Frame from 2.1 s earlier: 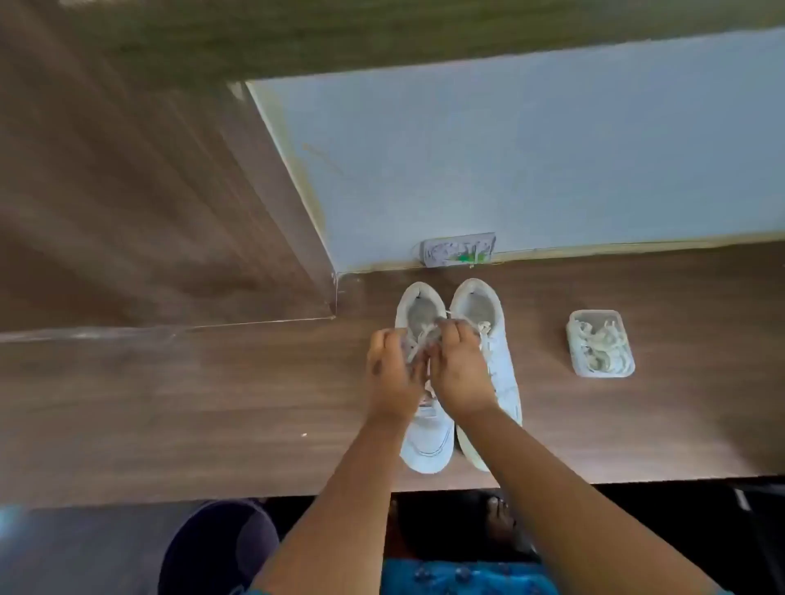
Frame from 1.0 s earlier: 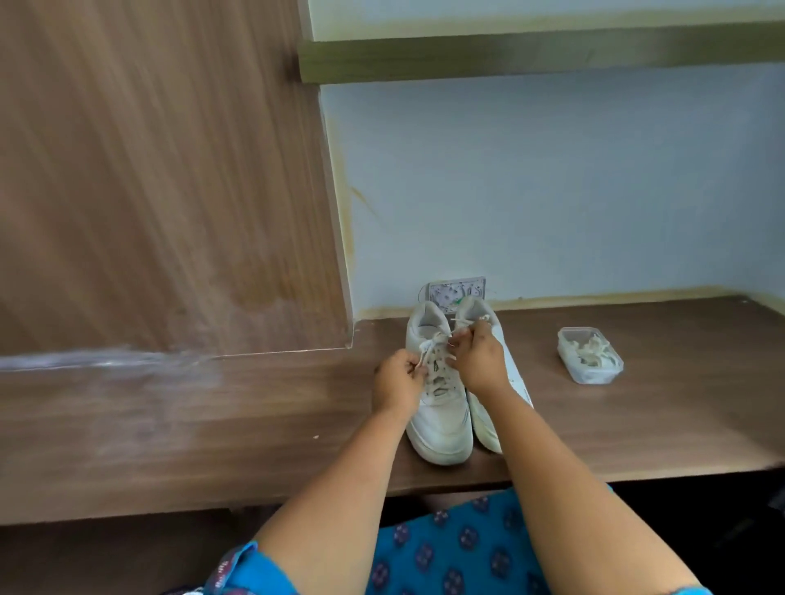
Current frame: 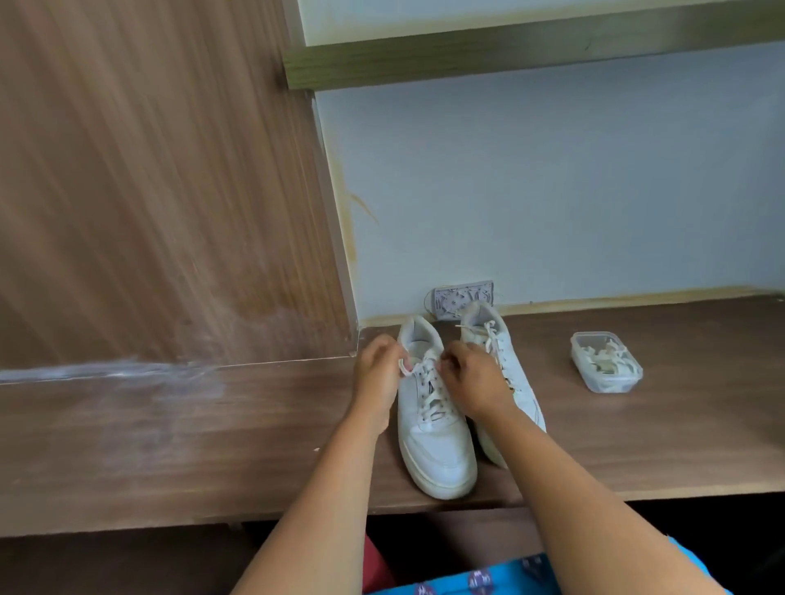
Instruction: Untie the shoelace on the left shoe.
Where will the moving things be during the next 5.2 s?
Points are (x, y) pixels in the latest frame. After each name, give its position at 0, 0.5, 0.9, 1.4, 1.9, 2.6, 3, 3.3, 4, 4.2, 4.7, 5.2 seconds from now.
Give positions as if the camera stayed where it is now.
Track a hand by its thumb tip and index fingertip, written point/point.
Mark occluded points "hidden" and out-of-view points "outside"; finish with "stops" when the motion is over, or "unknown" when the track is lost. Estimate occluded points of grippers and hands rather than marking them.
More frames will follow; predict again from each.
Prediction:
white shoelace: (427, 380) (426, 381) (422, 380) (427, 380) (425, 387) (427, 388) (421, 377) (426, 377) (427, 381) (428, 382) (396, 373) (426, 392)
left hand: (403, 355)/(398, 359) (422, 360)/(418, 371) (371, 396)/(363, 403) (420, 353)/(419, 351) (408, 349)/(410, 352) (424, 350)/(430, 353) (377, 335)/(384, 370) (409, 369)/(398, 372) (412, 354)/(419, 357) (421, 370)/(413, 374) (265, 331)/(280, 361) (394, 414)/(388, 396)
right hand: (440, 362)/(444, 360) (427, 361)/(435, 355) (439, 363)/(450, 371) (423, 365)/(428, 365) (423, 361)/(431, 365) (430, 363)/(441, 367) (435, 363)/(437, 357) (469, 333)/(465, 338) (429, 358)/(429, 357) (433, 356)/(433, 358) (426, 385)/(428, 381) (461, 421)/(509, 444)

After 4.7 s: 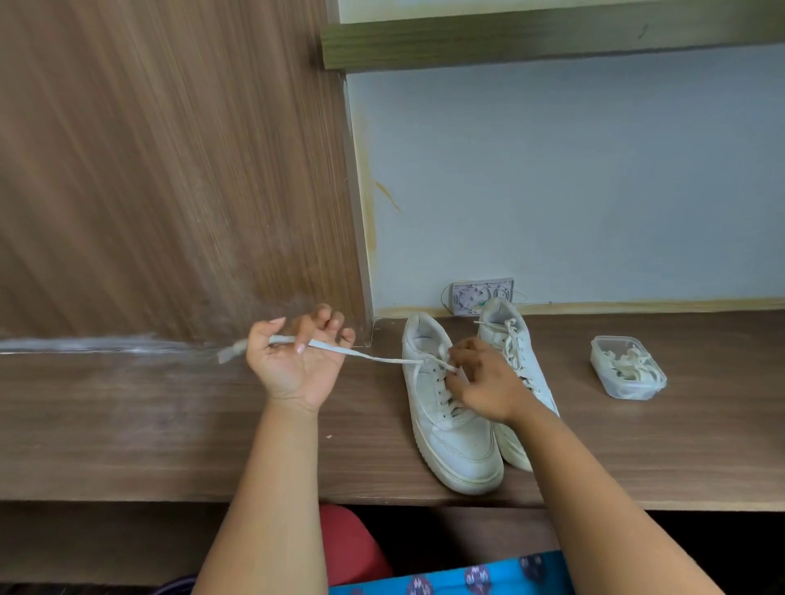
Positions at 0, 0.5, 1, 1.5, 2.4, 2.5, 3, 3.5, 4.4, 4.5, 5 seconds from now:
white shoelace: (417, 366) (446, 387) (448, 387) (441, 388) (441, 377) (446, 370) (446, 379) (448, 374) (450, 385) (452, 382) (438, 378)
left hand: (290, 316)/(303, 346) (411, 407)/(405, 389) (433, 343)/(412, 360) (419, 363)/(426, 371) (420, 354)/(428, 372) (421, 354)/(428, 374) (420, 353)/(426, 372) (443, 308)/(457, 318) (447, 350)/(445, 357) (449, 337)/(448, 334) (432, 315)/(444, 325)
right hand: (445, 380)/(446, 376) (485, 419)/(532, 445) (444, 351)/(426, 336) (460, 354)/(446, 355) (457, 321)/(445, 326) (485, 312)/(469, 311) (449, 320)/(445, 338) (456, 304)/(438, 305) (465, 338)/(447, 344) stops

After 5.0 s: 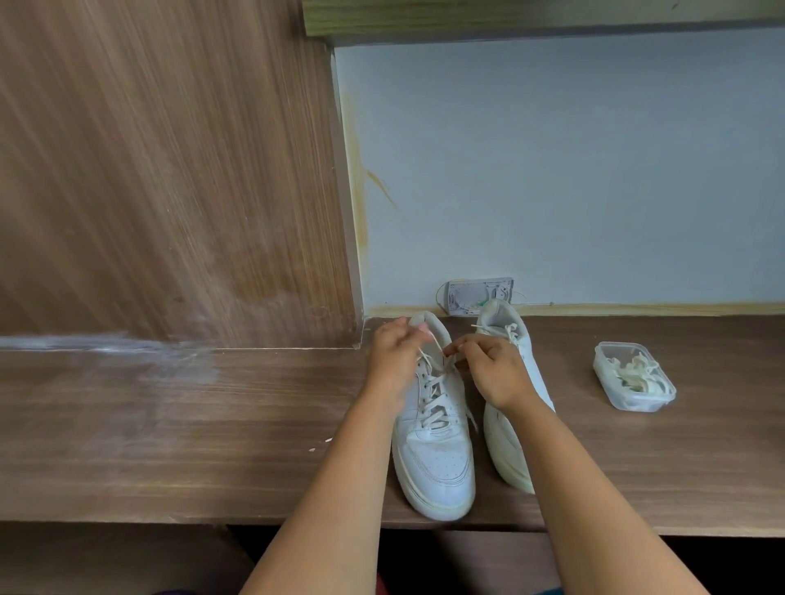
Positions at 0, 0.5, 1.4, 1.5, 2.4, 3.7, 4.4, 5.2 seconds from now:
white sneaker: (433, 420) (435, 421) (432, 424) (433, 424) (430, 431) (426, 433) (425, 436) (427, 442)
white shoelace: (432, 390) (432, 391) (432, 407) (431, 403) (430, 413) (426, 405) (424, 411) (432, 385)
left hand: (426, 321)/(439, 333) (412, 314)/(419, 321) (468, 364)/(464, 380) (450, 337)/(447, 362) (427, 378)/(425, 381) (402, 361)/(384, 375) (426, 387)/(421, 399) (437, 390)/(431, 388)
right hand: (464, 342)/(443, 355) (465, 347)/(445, 358) (447, 382)/(434, 379) (464, 380)/(457, 389) (431, 399)/(428, 379) (468, 366)/(436, 358) (464, 369)/(434, 361) (457, 308)/(470, 260)

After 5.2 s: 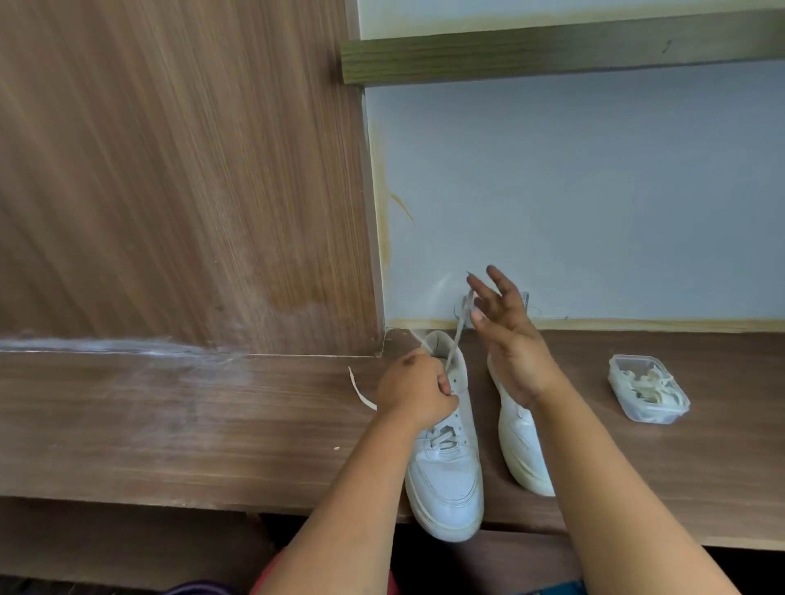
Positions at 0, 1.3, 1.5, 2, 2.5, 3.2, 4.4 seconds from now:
white shoelace: (449, 386) (444, 406) (435, 406) (419, 397) (443, 429) (439, 426) (439, 424)
left hand: (454, 392)/(448, 391) (441, 343)/(432, 354) (432, 347)/(416, 396) (342, 320)/(332, 339) (466, 397)/(448, 394) (435, 356)/(411, 354) (410, 383)/(418, 397)
right hand: (472, 315)/(484, 272) (456, 371)/(454, 377) (454, 369)/(454, 374) (457, 370)/(454, 373) (458, 373)/(453, 373) (449, 400)/(448, 390) (458, 377)/(457, 393)

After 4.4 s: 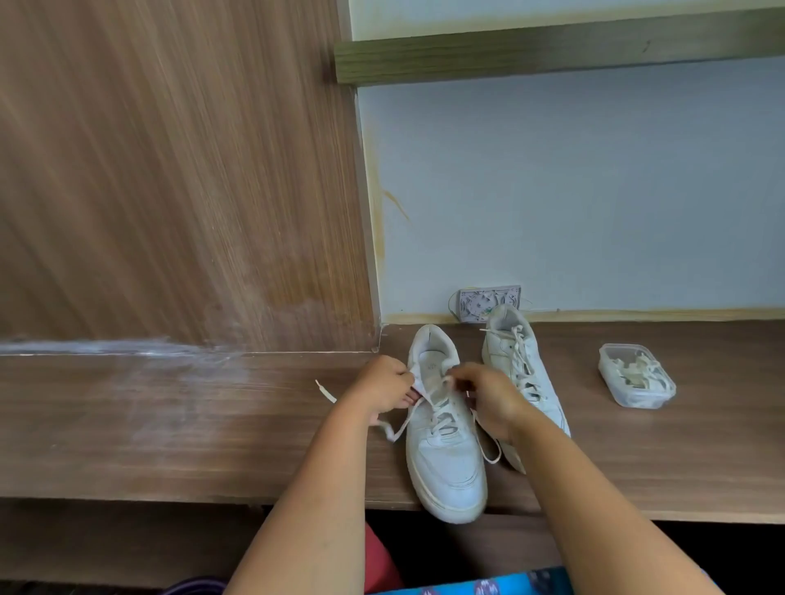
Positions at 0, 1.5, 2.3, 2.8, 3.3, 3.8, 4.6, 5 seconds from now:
white shoelace: (435, 415) (432, 397) (447, 399) (438, 400) (438, 408) (408, 398) (439, 409) (436, 417)
left hand: (406, 376)/(415, 389) (363, 325)/(370, 331) (430, 368)/(446, 358) (430, 343)/(438, 347) (448, 361)/(453, 371) (399, 339)/(406, 342) (424, 406)/(420, 410) (427, 399)/(425, 405)
right hand: (453, 369)/(452, 384) (448, 350)/(433, 341) (462, 360)/(462, 367) (456, 364)/(456, 369) (458, 364)/(456, 369) (412, 393)/(427, 385) (461, 350)/(472, 383) (469, 370)/(442, 371)

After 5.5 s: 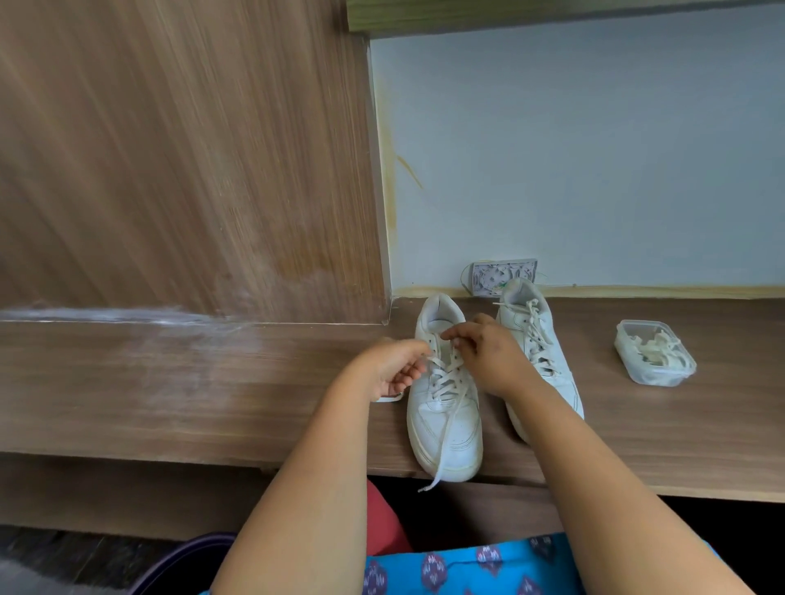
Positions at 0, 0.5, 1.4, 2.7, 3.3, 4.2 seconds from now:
white sneaker: (444, 391) (445, 392) (445, 392) (450, 392) (458, 395) (464, 401)
left hand: (435, 356)/(428, 369) (438, 353)/(428, 374) (424, 338)/(408, 371) (450, 372)/(442, 373) (450, 367)/(455, 371) (479, 336)/(483, 333)
right hand: (460, 339)/(444, 336) (481, 340)/(450, 336) (480, 340)/(451, 337) (454, 364)/(444, 357) (457, 357)/(454, 352) (490, 323)/(473, 308)

